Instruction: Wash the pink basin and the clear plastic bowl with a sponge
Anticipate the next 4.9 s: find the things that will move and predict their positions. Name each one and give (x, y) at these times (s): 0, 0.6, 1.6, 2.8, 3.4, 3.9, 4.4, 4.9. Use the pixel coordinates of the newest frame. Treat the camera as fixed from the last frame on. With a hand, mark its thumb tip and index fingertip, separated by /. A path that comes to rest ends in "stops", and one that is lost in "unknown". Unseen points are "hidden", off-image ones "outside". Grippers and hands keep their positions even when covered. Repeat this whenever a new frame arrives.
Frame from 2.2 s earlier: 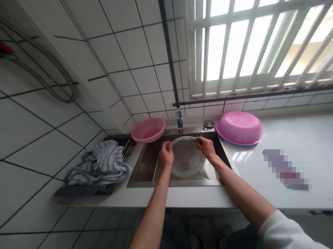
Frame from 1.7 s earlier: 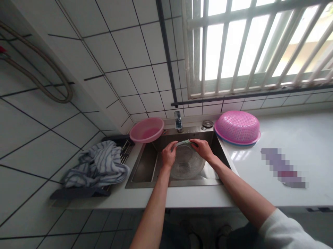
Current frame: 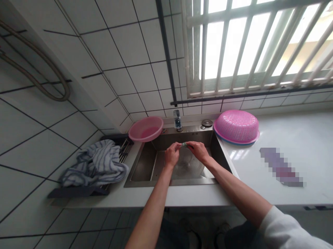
green sponge cloth: (185, 144) (191, 139) (185, 142) (189, 140) (184, 144) (188, 142) (187, 142) (196, 140)
left hand: (178, 146)/(180, 145) (173, 144)/(174, 143) (178, 145)/(180, 144) (177, 146)/(179, 143) (180, 146)/(181, 145) (179, 146)/(177, 145) (178, 147)/(175, 141) (173, 145)/(172, 139)
right hand: (190, 145)/(186, 142) (192, 142)/(189, 138) (190, 144)/(186, 141) (192, 144)/(188, 141) (189, 146)/(185, 144) (190, 145)/(186, 143) (190, 145)/(186, 142) (196, 141)/(193, 137)

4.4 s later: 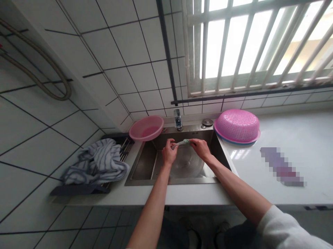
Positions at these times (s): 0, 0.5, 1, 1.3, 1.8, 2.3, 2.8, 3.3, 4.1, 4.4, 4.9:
clear plastic bowl: (187, 159) (187, 156) (186, 160) (186, 159) (186, 157) (184, 159) (187, 155) (184, 154) (183, 153) stops
green sponge cloth: (186, 141) (196, 139) (182, 143) (185, 142) (194, 140) (178, 147) (200, 140) (207, 135) (182, 150) (181, 151) (180, 149)
left hand: (177, 146)/(175, 141) (173, 145)/(172, 139) (178, 146)/(181, 144) (178, 145)/(181, 144) (169, 143)/(167, 142) (169, 144)/(173, 148) (180, 154)/(182, 151) (177, 147)/(177, 148) (171, 140)/(175, 148) (173, 142)/(176, 146) (168, 142)/(170, 149)
right hand: (190, 145)/(186, 142) (196, 140)/(193, 137) (189, 146)/(184, 143) (190, 145)/(185, 142) (194, 141)/(192, 138) (184, 150)/(179, 148) (204, 134)/(203, 137) (214, 127)/(210, 130) (184, 150)/(179, 145) stops

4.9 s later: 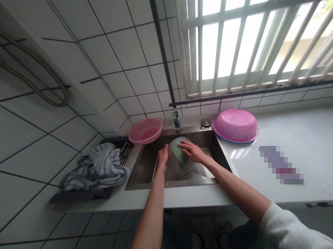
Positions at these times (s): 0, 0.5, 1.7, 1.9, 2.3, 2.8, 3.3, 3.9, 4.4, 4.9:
right hand: (182, 153)/(176, 147) (185, 150)/(181, 144) (179, 158)/(172, 155) (181, 152)/(177, 146) (180, 156)/(174, 153) (180, 158)/(174, 153) (179, 157)/(173, 151) (179, 157)/(174, 151) (182, 153)/(177, 146) (183, 150)/(180, 144)

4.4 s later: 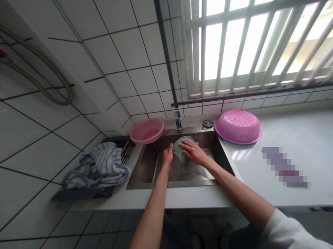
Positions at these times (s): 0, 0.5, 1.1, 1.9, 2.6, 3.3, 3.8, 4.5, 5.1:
left hand: (172, 143)/(174, 151) (173, 142)/(175, 150) (177, 144)/(180, 148) (172, 143)/(173, 153) (173, 143)/(175, 151) (173, 144)/(175, 146) (170, 142)/(174, 149) (173, 143)/(174, 149) (172, 143)/(172, 151)
right hand: (182, 153)/(177, 146) (183, 150)/(181, 144) (186, 148)/(182, 142) (189, 149)/(181, 143) (180, 155)/(174, 153) (181, 155)/(176, 150) (182, 152)/(177, 147) (183, 151)/(178, 146) (180, 157)/(173, 154)

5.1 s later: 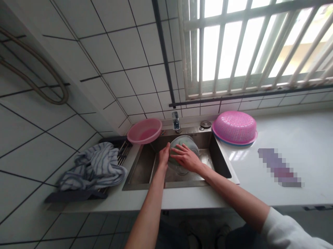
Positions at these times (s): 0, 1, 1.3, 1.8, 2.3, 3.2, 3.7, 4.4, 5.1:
right hand: (179, 156)/(172, 154) (179, 155)/(174, 150) (182, 152)/(177, 145) (183, 151)/(178, 146) (183, 151)/(177, 147) (181, 155)/(174, 151) (182, 153)/(176, 149) (187, 146)/(184, 140) (185, 147)/(180, 142)

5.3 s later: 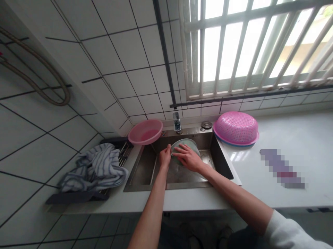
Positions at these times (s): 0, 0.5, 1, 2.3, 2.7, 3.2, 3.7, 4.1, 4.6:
right hand: (180, 156)/(173, 152) (181, 157)/(174, 153) (182, 152)/(178, 147) (185, 150)/(180, 145) (186, 149)/(182, 143) (179, 158)/(173, 152) (179, 160)/(171, 156) (181, 157)/(174, 153) (179, 158)/(172, 155)

